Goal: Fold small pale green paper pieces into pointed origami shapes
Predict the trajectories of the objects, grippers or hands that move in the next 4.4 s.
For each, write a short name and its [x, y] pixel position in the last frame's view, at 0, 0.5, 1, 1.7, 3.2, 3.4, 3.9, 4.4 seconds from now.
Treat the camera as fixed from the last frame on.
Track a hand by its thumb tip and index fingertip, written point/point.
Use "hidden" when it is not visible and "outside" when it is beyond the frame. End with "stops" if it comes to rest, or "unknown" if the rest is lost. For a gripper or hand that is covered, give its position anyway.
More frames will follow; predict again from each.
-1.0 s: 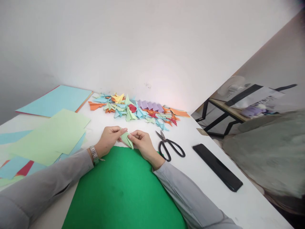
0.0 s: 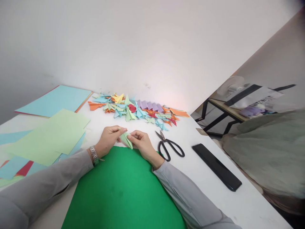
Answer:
pale green folded origami paper: [126, 139] [124, 135] [125, 135] [125, 130] [126, 142] [124, 145] [128, 138] [126, 133]
left hand: [128, 129]/[127, 134] [129, 132]/[125, 137] [130, 134]/[121, 140] [128, 131]/[125, 135] [132, 139]/[121, 143] [131, 141]/[120, 143] [131, 137]/[124, 143] [130, 134]/[126, 139]
right hand: [127, 136]/[130, 139] [126, 137]/[128, 140] [125, 139]/[127, 140] [125, 139]/[127, 136] [129, 135]/[133, 139] [128, 135]/[131, 137] [133, 130]/[134, 134] [125, 138]/[125, 136]

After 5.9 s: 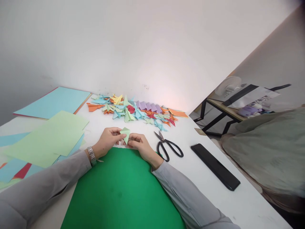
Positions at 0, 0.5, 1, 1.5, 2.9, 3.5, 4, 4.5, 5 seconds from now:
left hand: [129, 136]/[125, 135] [127, 134]/[121, 140] [126, 132]/[125, 137] [126, 129]/[127, 133] [129, 136]/[128, 142] [129, 138]/[129, 143] [129, 139]/[129, 145] [128, 138]/[130, 139] [128, 137]/[129, 139]
right hand: [126, 142]/[126, 144] [124, 140]/[126, 143] [125, 137]/[126, 141] [127, 135]/[128, 138] [129, 133]/[129, 134] [127, 137]/[128, 137] [127, 137]/[130, 140] [128, 137]/[130, 138] [127, 139]/[129, 137]

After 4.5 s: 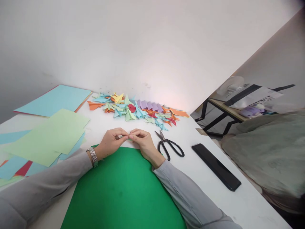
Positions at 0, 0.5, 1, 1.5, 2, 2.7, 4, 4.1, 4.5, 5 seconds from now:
left hand: [129, 137]/[131, 138] [129, 136]/[130, 138] [130, 136]/[128, 139] [130, 136]/[128, 137] [128, 136]/[126, 140] [130, 136]/[127, 138] [128, 133]/[127, 133] [128, 132]/[128, 132] [128, 135]/[130, 133] [131, 135]/[128, 138]
right hand: [129, 136]/[131, 137] [128, 138]/[130, 136] [129, 136]/[132, 137] [129, 135]/[130, 135] [130, 135]/[132, 138] [130, 133]/[131, 138] [131, 132]/[130, 133] [131, 132]/[130, 128] [132, 130]/[129, 131] [131, 133]/[130, 131]

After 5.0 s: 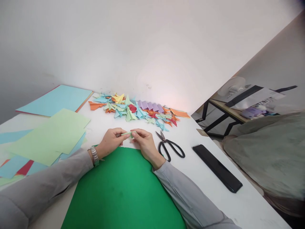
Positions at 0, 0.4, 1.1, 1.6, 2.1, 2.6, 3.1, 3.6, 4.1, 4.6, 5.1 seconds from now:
right hand: [132, 133]/[130, 131] [131, 135]/[133, 137] [131, 136]/[131, 139] [131, 135]/[132, 137] [131, 137]/[133, 137] [134, 132]/[134, 133] [131, 136]/[133, 134] [130, 139]/[133, 138] [132, 135]/[134, 134] [130, 139]/[132, 136] [131, 138]/[133, 137]

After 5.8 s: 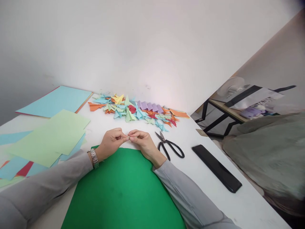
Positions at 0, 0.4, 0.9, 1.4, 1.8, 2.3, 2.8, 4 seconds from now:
pale green folded origami paper: [128, 137] [128, 137] [128, 136] [129, 136] [128, 135] [129, 135] [129, 130] [125, 131]
left hand: [130, 137]/[128, 141] [129, 137]/[129, 138] [128, 136]/[130, 136] [129, 136]/[131, 134] [129, 136]/[130, 137] [128, 134]/[127, 137] [127, 133]/[126, 126] [125, 128]/[126, 131]
right hand: [130, 139]/[132, 137] [131, 137]/[132, 135] [129, 139]/[129, 135] [129, 138]/[130, 135] [129, 137]/[131, 136] [133, 133]/[132, 133] [133, 132]/[133, 129] [126, 142]/[127, 128]

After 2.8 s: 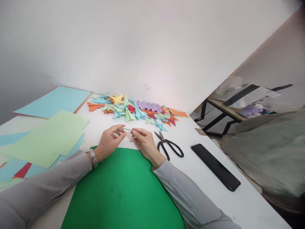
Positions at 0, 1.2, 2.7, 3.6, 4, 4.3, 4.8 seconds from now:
pale green folded origami paper: [128, 130] [124, 131] [125, 135] [127, 135] [126, 132] [126, 132] [128, 133]
left hand: [126, 133]/[125, 126] [124, 128]/[126, 131] [123, 139]/[126, 131] [121, 137]/[125, 143] [130, 133]/[124, 129] [130, 133]/[123, 128] [130, 133]/[124, 132]
right hand: [132, 132]/[132, 129] [126, 142]/[126, 128] [130, 134]/[127, 131] [130, 134]/[131, 126] [128, 133]/[130, 126] [127, 130]/[126, 133] [129, 131]/[130, 135]

